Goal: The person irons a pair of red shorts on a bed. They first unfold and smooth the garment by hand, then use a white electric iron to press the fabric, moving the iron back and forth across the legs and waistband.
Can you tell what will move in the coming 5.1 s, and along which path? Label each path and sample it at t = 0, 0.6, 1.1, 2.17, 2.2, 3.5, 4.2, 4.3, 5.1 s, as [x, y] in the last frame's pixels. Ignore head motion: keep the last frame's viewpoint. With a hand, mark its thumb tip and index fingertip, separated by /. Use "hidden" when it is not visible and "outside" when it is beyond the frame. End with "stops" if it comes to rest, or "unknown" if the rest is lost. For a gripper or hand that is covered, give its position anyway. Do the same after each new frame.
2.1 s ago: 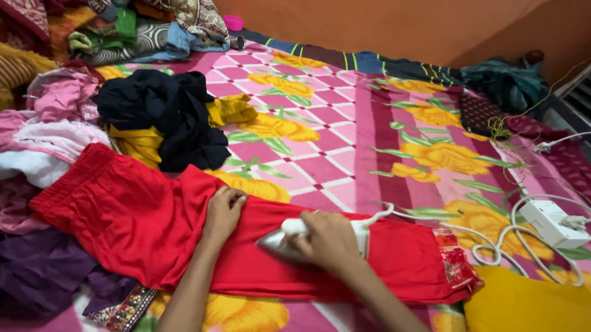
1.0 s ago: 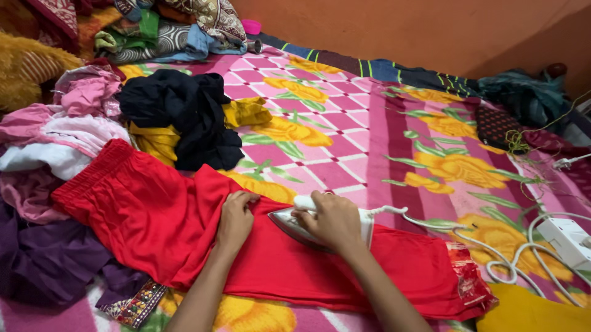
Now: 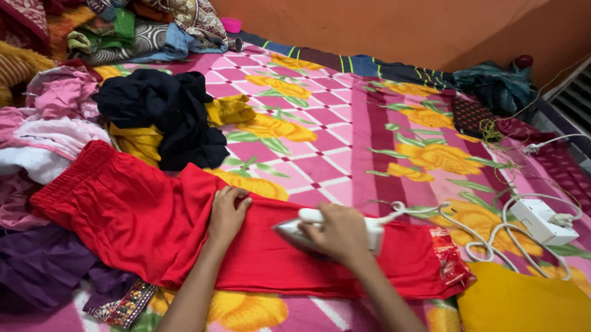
white electric iron: [331, 233] [395, 271] [336, 267] [360, 230] [351, 227] [382, 226] [365, 224] [390, 228] [424, 242]
left hand: [249, 200]/[245, 194] [247, 203]/[245, 194] [245, 205]/[246, 194] [237, 202]/[246, 193] [235, 202]/[246, 193] [242, 200]/[246, 193] [245, 192]/[243, 193] [245, 191]/[243, 192] [253, 190]/[236, 199]
right hand: [300, 225]/[321, 220] [373, 271]/[392, 259] [305, 266]/[328, 254] [330, 214]/[349, 210] [321, 213]/[340, 208] [356, 210]/[373, 208] [339, 212]/[358, 209] [365, 211]/[383, 210] [400, 221]/[419, 221]

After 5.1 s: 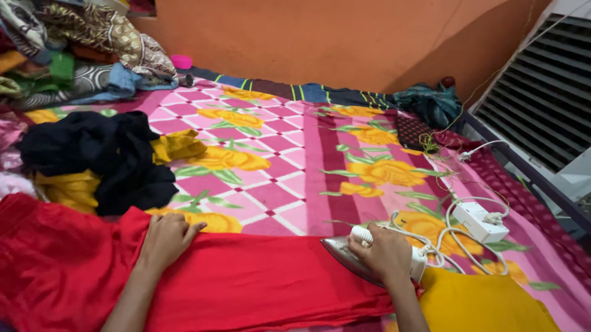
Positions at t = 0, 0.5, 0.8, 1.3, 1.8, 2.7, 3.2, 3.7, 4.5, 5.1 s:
white electric iron: [374, 256] [363, 256] [343, 259] [340, 258] [371, 252] [379, 247] [328, 269] [352, 254] [360, 235] [336, 256]
red pants: [174, 276] [168, 272] [156, 276] [166, 274] [167, 273] [165, 281] stops
left hand: [202, 225]/[185, 236] [194, 230]/[180, 236] [160, 231]/[139, 239] [253, 249]/[240, 226] [240, 315]/[238, 260] [255, 294]/[248, 292] [246, 276]/[238, 247] [244, 276]/[229, 242] [232, 264]/[207, 236] [232, 268]/[221, 243]
right hand: [350, 239]/[368, 236] [342, 242]/[360, 235] [318, 248]/[340, 247] [315, 247]/[335, 243] [345, 234]/[364, 231] [354, 228]/[374, 225] [302, 265]/[322, 255] [328, 244]/[345, 237] [338, 214]/[358, 214] [316, 246]/[331, 235]

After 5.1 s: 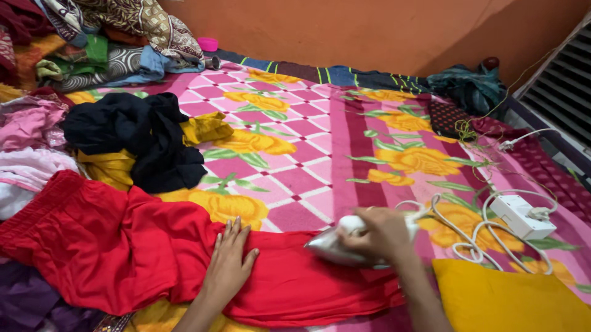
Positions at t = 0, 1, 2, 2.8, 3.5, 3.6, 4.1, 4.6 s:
white electric iron: [361, 243] [340, 234] [319, 252] [397, 232] [327, 283] [301, 283] [296, 291] [359, 287]
left hand: [256, 251]/[245, 226] [242, 247]/[224, 221] [228, 237]/[223, 217] [222, 240]/[208, 218] [215, 250]/[190, 221] [205, 245]/[186, 218] [195, 248]/[176, 218] [200, 246]/[174, 220]
right hand: [341, 232]/[357, 222] [312, 224]/[332, 219] [292, 252]/[310, 234] [372, 219]/[393, 211] [297, 285]/[322, 271] [267, 283]/[294, 270] [264, 295]/[290, 277] [335, 287]/[360, 274]

